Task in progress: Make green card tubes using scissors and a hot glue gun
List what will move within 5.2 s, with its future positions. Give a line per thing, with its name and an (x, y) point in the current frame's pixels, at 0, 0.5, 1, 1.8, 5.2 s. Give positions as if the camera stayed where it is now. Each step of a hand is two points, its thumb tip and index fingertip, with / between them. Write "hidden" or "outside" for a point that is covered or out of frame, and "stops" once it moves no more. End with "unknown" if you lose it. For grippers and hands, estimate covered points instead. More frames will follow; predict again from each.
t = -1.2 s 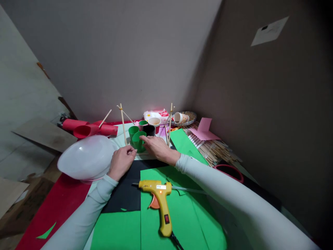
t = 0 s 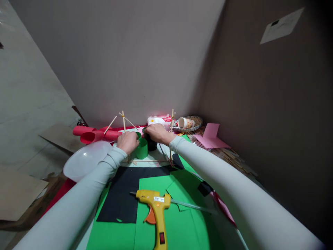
green card tube: (142, 148) (139, 148) (136, 155) (138, 149) (139, 148)
green card tube: (137, 136) (132, 134) (129, 135) (138, 134) (137, 137)
black card tube: hidden (152, 140) (169, 156) (167, 152) (152, 149)
pink tube with green lining: hidden (146, 128) (162, 137) (160, 139) (149, 136)
left hand: (140, 142)/(137, 137) (133, 141)/(132, 142) (126, 147)/(128, 146) (136, 140)/(136, 140) (127, 135)/(123, 137)

